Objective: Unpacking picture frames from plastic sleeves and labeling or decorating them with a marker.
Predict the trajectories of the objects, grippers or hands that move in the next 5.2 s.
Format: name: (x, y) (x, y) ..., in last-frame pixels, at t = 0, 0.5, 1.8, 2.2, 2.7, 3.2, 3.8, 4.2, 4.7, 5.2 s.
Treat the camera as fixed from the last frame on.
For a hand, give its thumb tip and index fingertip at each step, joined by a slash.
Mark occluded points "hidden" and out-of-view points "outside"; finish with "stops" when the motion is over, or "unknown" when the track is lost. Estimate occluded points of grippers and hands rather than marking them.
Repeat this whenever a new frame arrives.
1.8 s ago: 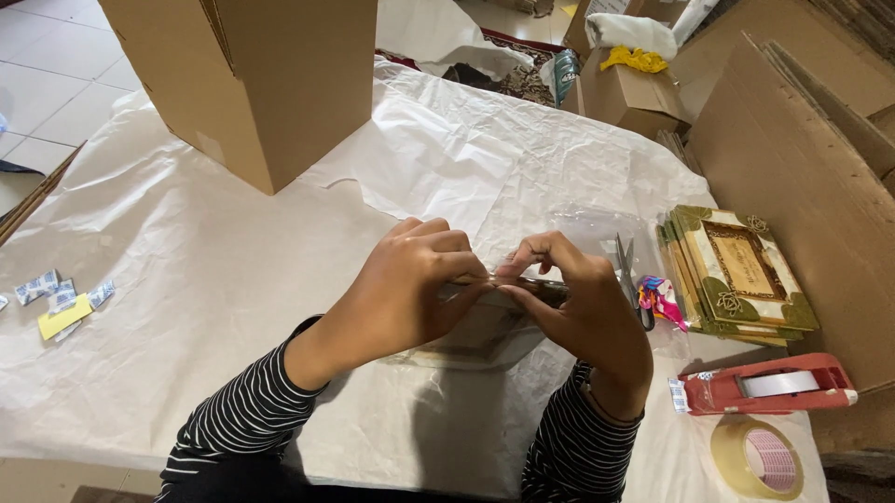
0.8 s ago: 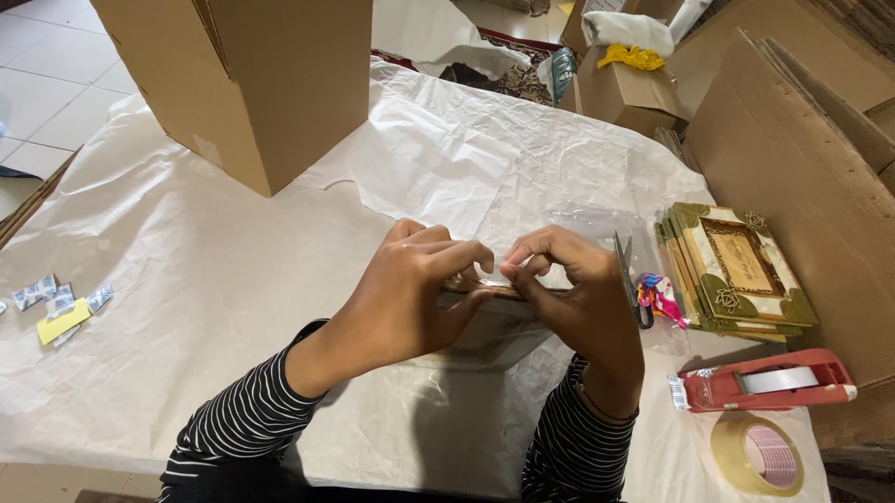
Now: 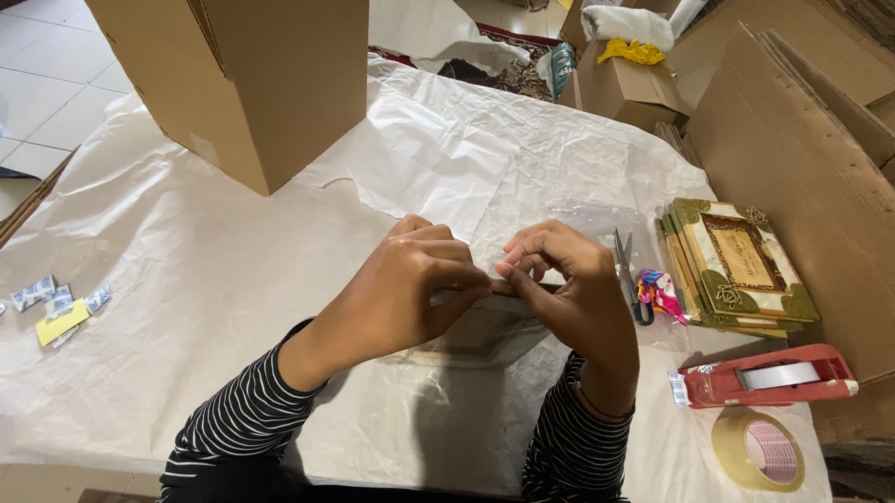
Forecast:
green and white picture frame in clear plastic sleeve: (480, 326) (475, 327) (468, 324) (462, 316) (458, 303) (448, 295) (228, 227) (218, 245) (223, 247) (226, 245)
left hand: (489, 291)/(480, 301) (489, 286)/(471, 302) (484, 282)/(468, 276) (489, 285)/(488, 239) (467, 267)/(450, 247) (446, 279)/(434, 246) (142, 174)/(128, 189) (147, 212)/(145, 231) (155, 216)/(146, 226) (157, 214)/(145, 222)
right hand: (500, 265)/(510, 269) (500, 257)/(506, 269) (478, 297)/(487, 270) (474, 297)/(509, 247) (510, 286)/(521, 219) (485, 267)/(537, 195) (603, 230)/(657, 186) (610, 214)/(649, 181) (695, 224)/(722, 213) (720, 275)/(747, 284)

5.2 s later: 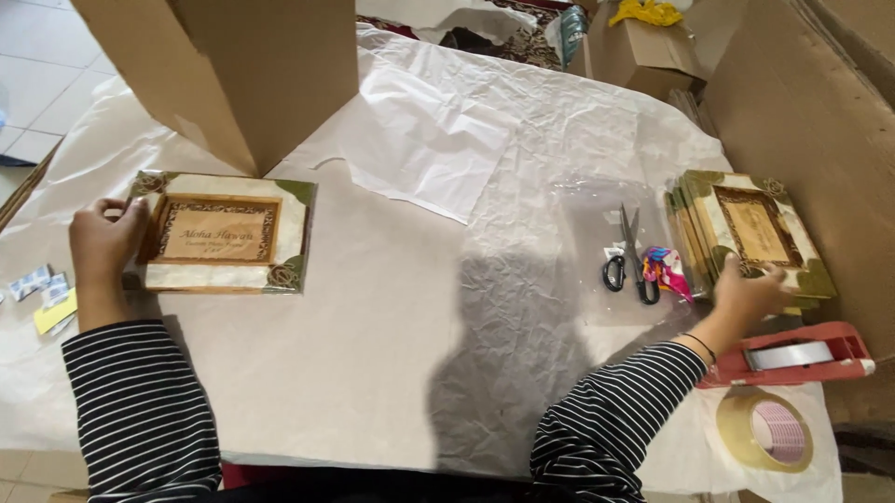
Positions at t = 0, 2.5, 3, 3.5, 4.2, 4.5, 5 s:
green and white picture frame in clear plastic sleeve: (217, 233) (207, 236) (194, 235) stops
green and white picture frame: (757, 232) (625, 177) (472, 202) (427, 227) (442, 263) (435, 260) (433, 276)
small multicolored cloth: (666, 270) (666, 270) (666, 270) (666, 270) (666, 270) (651, 267) (690, 264)
left hand: (147, 203)/(137, 211) (189, 185)/(179, 170) (395, 268)/(382, 220) (364, 251)/(337, 202) (382, 269)/(360, 244) (368, 256)/(356, 239) (363, 242)/(367, 238)
right hand: (727, 255)/(755, 263) (708, 220)/(706, 198) (576, 211)/(570, 166) (498, 268)/(502, 221) (567, 254)/(574, 246) (649, 274)/(658, 268) (669, 255)/(692, 254)

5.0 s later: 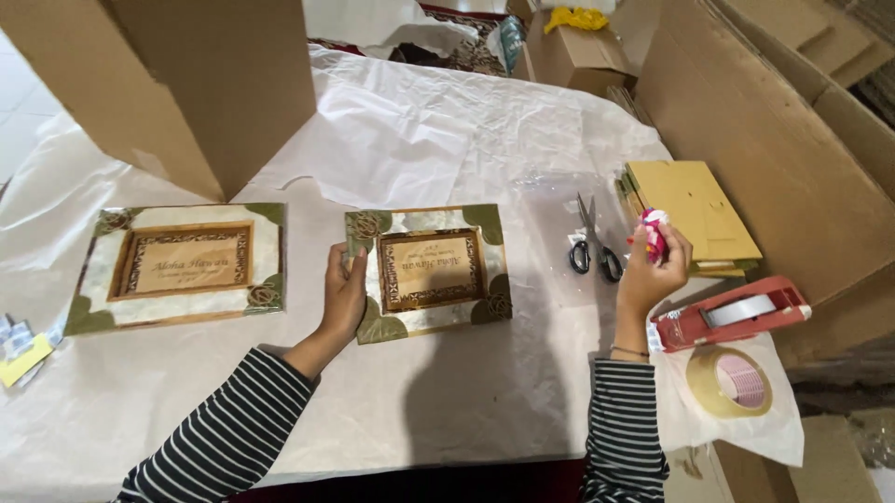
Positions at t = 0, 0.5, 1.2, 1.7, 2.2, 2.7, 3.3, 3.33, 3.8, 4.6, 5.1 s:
green and white picture frame: (431, 271) (432, 278) (433, 282) (432, 279) (447, 279) (446, 278) (449, 279) (448, 279) stops
small multicolored cloth: (653, 235) (430, 256) (410, 272) (408, 270) (417, 265) (415, 268) (418, 265) (417, 264) (415, 263) (411, 275) (408, 300)
left hand: (358, 249)/(360, 245) (361, 247)/(368, 256) (369, 248)/(371, 259) (373, 250)/(373, 254) (387, 272)/(380, 257) (385, 274)/(379, 259) (387, 274)/(380, 258) (387, 274)/(380, 258) (384, 272)/(375, 255) stops
right hand: (634, 229)/(654, 226) (395, 288)/(390, 269) (403, 293)/(394, 288) (407, 295)/(398, 269) (410, 296)/(400, 265) (412, 298)/(400, 270) (413, 300)/(402, 267) (413, 300)/(402, 268) (410, 303)/(399, 269) (407, 304)/(394, 290) (399, 319)/(400, 323)

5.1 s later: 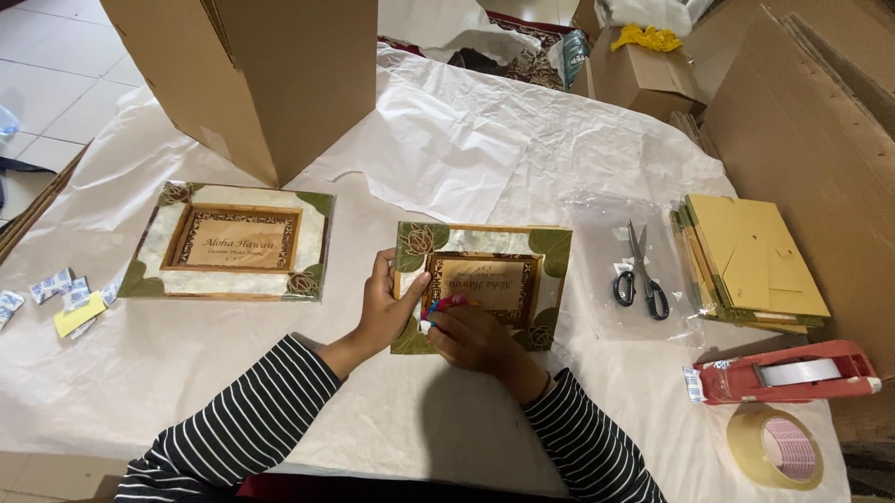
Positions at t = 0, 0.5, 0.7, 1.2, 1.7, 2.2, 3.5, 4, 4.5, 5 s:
small multicolored cloth: (442, 310) (476, 291) (482, 274) (446, 289) (466, 298) (498, 261) (493, 263) (498, 266) (498, 283) (517, 250)
right hand: (430, 328)/(431, 332) (442, 315)/(448, 318) (457, 288)/(461, 286) (433, 319)/(435, 302) (451, 319)/(452, 318) (490, 272)/(488, 270) (491, 274)/(492, 273) (491, 284)/(492, 286) (481, 299)/(482, 302) (513, 262)/(512, 264)

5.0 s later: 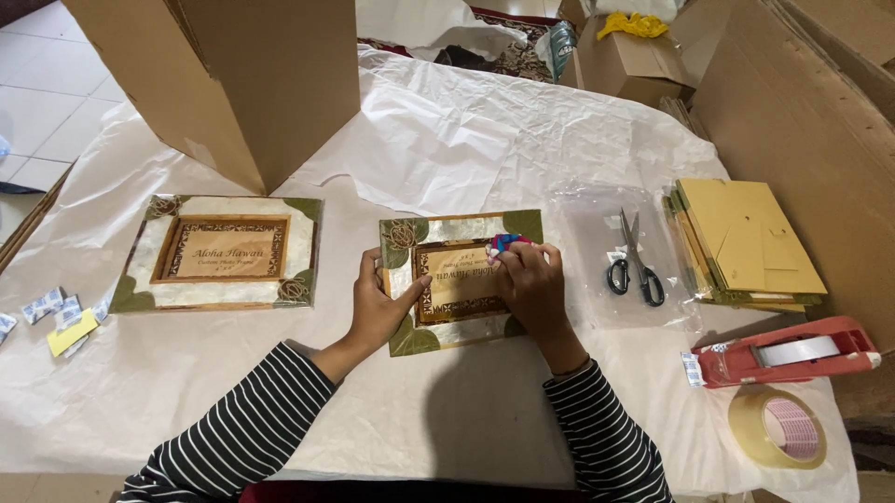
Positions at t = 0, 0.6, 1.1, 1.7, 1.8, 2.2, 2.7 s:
small multicolored cloth: (506, 246) (502, 258) (494, 284) (428, 306) (428, 303) (433, 312) (443, 314)
right hand: (502, 259)/(501, 261) (489, 274)/(498, 280) (490, 300)/(495, 302) (438, 326)/(429, 327) (435, 327)/(424, 323) (441, 325)/(433, 326) (450, 325)/(460, 335)

